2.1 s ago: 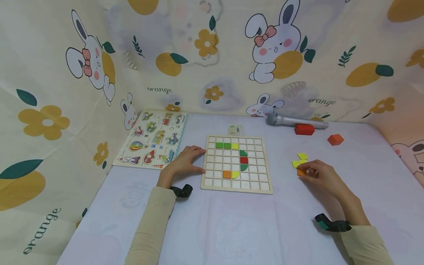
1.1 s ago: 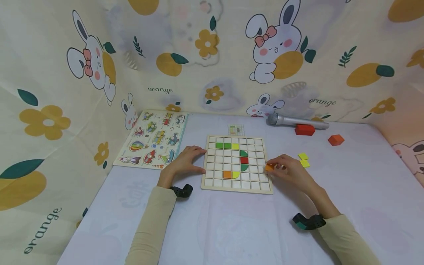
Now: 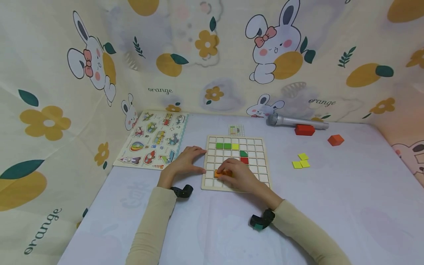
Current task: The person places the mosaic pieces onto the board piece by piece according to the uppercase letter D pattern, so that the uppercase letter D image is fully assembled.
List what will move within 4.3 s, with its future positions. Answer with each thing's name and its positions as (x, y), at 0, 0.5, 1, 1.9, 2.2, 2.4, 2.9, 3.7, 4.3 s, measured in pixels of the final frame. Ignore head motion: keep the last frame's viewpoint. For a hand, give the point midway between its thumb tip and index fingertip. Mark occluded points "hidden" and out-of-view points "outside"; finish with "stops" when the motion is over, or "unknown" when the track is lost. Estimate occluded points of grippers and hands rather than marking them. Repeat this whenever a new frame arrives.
yellow square tile: (297, 165) (297, 165) (297, 165) (297, 165) (297, 165) (297, 164) (293, 163) (243, 165) (219, 166)
right hand: (221, 176) (222, 177) (232, 167) (289, 161) (298, 162) (299, 165) (296, 163) (246, 165) (222, 167)

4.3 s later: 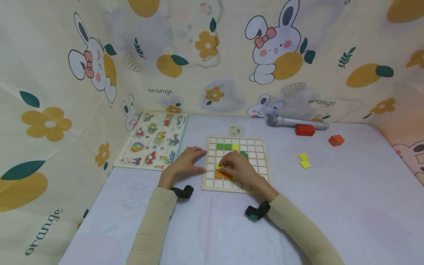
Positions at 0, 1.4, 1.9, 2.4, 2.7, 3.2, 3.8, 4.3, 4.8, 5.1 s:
yellow square tile: (303, 157) (303, 157) (303, 157) (303, 157) (303, 156) (299, 154) (256, 156) (227, 161) (219, 160) (219, 160)
right hand: (223, 168) (250, 158) (283, 155) (303, 154) (305, 155) (301, 155) (260, 155) (230, 161) (222, 161) (223, 161)

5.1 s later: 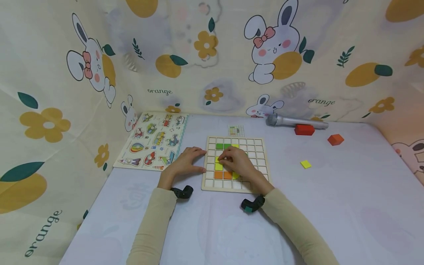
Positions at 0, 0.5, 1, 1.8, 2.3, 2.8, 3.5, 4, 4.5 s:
yellow square tile: (305, 164) (305, 164) (305, 164) (305, 164) (305, 163) (283, 157) (226, 154) (219, 154) (219, 153)
right hand: (223, 161) (227, 155) (255, 152) (303, 158) (306, 163) (285, 157) (230, 154) (223, 154) (223, 153)

